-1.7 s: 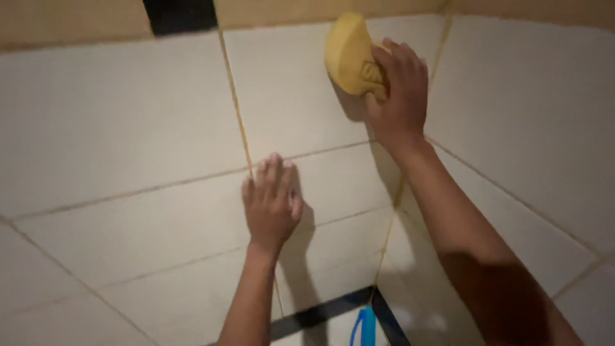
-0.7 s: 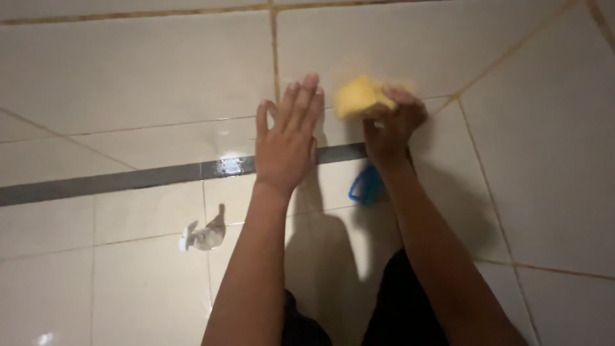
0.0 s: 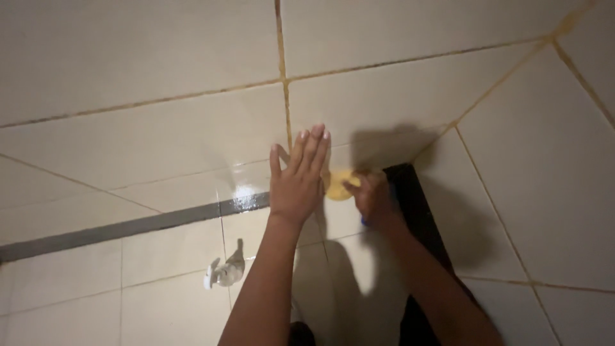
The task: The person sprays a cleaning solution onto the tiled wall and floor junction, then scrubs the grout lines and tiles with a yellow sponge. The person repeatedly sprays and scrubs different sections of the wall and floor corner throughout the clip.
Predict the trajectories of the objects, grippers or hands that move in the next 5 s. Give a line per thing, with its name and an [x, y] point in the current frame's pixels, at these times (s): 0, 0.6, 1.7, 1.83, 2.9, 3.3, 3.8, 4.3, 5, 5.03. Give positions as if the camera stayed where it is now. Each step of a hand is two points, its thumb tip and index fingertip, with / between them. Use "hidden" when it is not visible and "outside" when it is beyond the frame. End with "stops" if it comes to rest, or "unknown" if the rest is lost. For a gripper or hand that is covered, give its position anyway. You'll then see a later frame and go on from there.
yellow sponge: [344, 185] [349, 178] hidden hidden [511, 31] [391, 88] [386, 116] [381, 125] [401, 101] [406, 95]
left hand: [314, 169]/[324, 132] [293, 179]/[304, 143] [425, 34]/outside [464, 37]/outside [375, 161]/[378, 124] [341, 193]/[349, 156] [311, 186]/[321, 149] [284, 184]/[294, 144] [292, 180]/[313, 139] [294, 178]/[317, 136]

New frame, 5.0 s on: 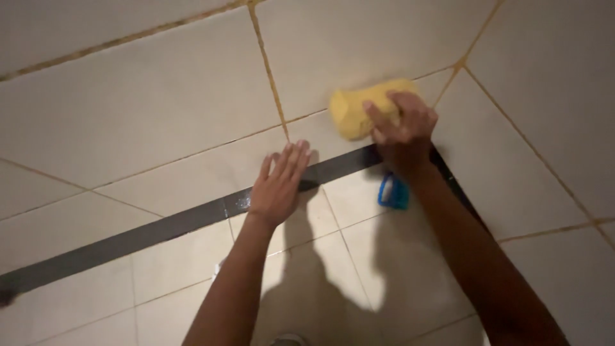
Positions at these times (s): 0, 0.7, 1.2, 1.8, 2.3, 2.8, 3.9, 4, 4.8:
yellow sponge: [369, 108] [365, 132] [382, 120] [388, 94] [383, 114] [365, 118] [338, 168] [335, 167] [345, 177]
right hand: [372, 129]/[362, 111] [361, 144]/[357, 136] [376, 138]/[373, 125] [394, 118]/[395, 92] [392, 125]/[385, 107] [379, 128]/[371, 112] [343, 173]/[337, 165] [341, 174]/[332, 165] [339, 180]/[332, 172]

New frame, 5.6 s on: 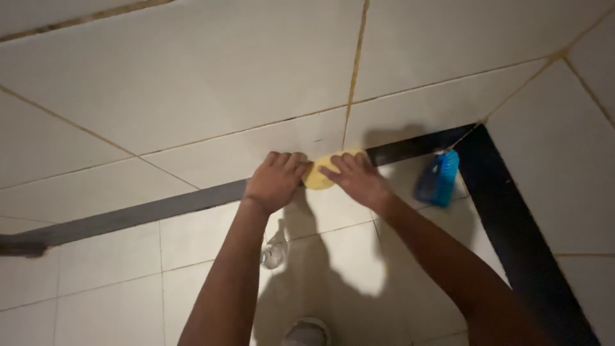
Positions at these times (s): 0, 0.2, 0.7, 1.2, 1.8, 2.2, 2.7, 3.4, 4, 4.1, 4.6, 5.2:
yellow sponge: [331, 170] [369, 168] [445, 138] [444, 105] [432, 132] [413, 144] [414, 151] [510, 132] hidden hidden outside outside
left hand: [296, 181]/[303, 164] [304, 188]/[306, 173] [327, 190]/[326, 181] [370, 178]/[364, 169] [394, 175]/[402, 139] [411, 169]/[398, 123] [394, 170]/[399, 132] [483, 164]/[525, 134] unknown
right hand: [343, 181]/[325, 169] [362, 179]/[361, 175] [446, 150]/[433, 139] [447, 121]/[447, 96] [445, 136]/[435, 112] [425, 162]/[416, 128] [434, 158]/[421, 132] [530, 157]/[551, 121] unknown

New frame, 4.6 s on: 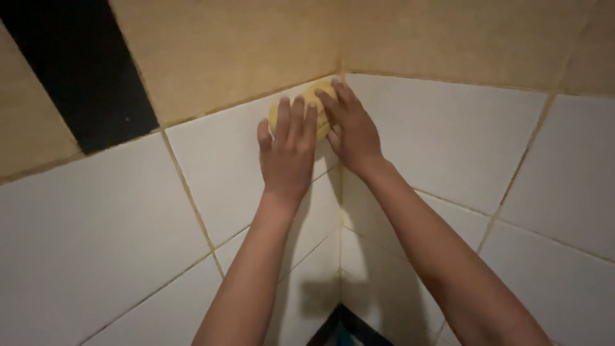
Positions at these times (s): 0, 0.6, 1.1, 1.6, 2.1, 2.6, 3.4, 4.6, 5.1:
yellow sponge: [306, 111] [299, 201] [278, 289] outside outside outside [309, 266] [312, 274] [307, 261]
clear spray bottle with white nozzle: outside outside outside outside outside outside [293, 274] [308, 301] [304, 298]
left hand: [303, 131]/[308, 104] [292, 224]/[296, 204] [266, 316]/[264, 288] outside outside outside [297, 272]/[290, 271] [312, 288]/[300, 268] [304, 272]/[290, 268]
right hand: [331, 129]/[322, 93] [314, 212]/[306, 192] [288, 296]/[277, 280] outside/[245, 335] outside outside [315, 282]/[317, 253] [316, 291]/[309, 265] [299, 316]/[303, 271]

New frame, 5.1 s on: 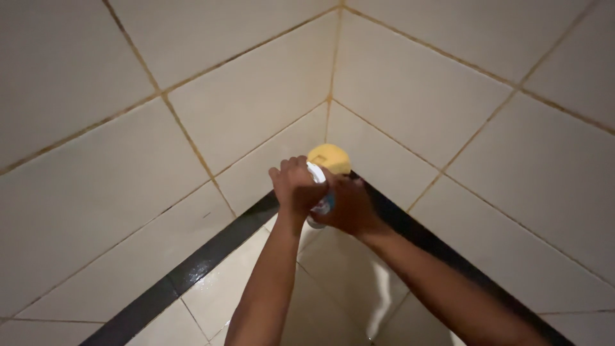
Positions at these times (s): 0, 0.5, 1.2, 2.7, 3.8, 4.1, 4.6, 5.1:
yellow sponge: [327, 161] [370, 176] [289, 232] [274, 220] [290, 200] [280, 204] [282, 199] [301, 201]
clear spray bottle with white nozzle: [318, 195] [365, 203] [338, 201] [349, 207] [365, 215] [361, 227] [370, 209] [410, 200]
left hand: [322, 171]/[308, 165] [371, 195]/[347, 173] [298, 246]/[279, 222] [277, 231]/[272, 210] [293, 207]/[287, 190] [288, 206]/[279, 187] [291, 210]/[281, 189] [303, 211]/[295, 197]
right hand: [314, 209]/[322, 169] [357, 209]/[371, 169] [345, 214]/[343, 186] [327, 201]/[327, 187] [344, 209]/[360, 199] [339, 210]/[356, 202] [348, 184]/[362, 189] [386, 182]/[402, 178]

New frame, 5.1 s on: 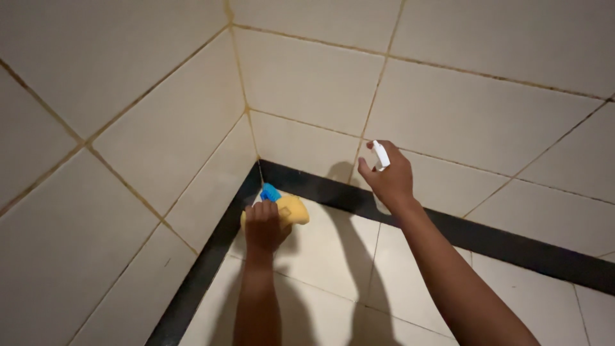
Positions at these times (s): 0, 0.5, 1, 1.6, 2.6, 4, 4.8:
yellow sponge: [281, 211] [289, 212] [294, 215] [288, 215] stops
clear spray bottle with white nozzle: [381, 168] [346, 222] [362, 229] [376, 225] [379, 218] [351, 194] [353, 196]
left hand: [286, 220]/[274, 210] [298, 220]/[283, 206] [303, 225]/[288, 210] [294, 225]/[282, 212] [294, 226]/[281, 209] [294, 232]/[279, 214] [292, 232]/[277, 212]
right hand: [358, 160]/[369, 151] [337, 224]/[342, 208] [337, 228]/[333, 210] [344, 221]/[347, 204] [351, 215]/[354, 194] [336, 159]/[340, 158] [333, 167]/[344, 171]

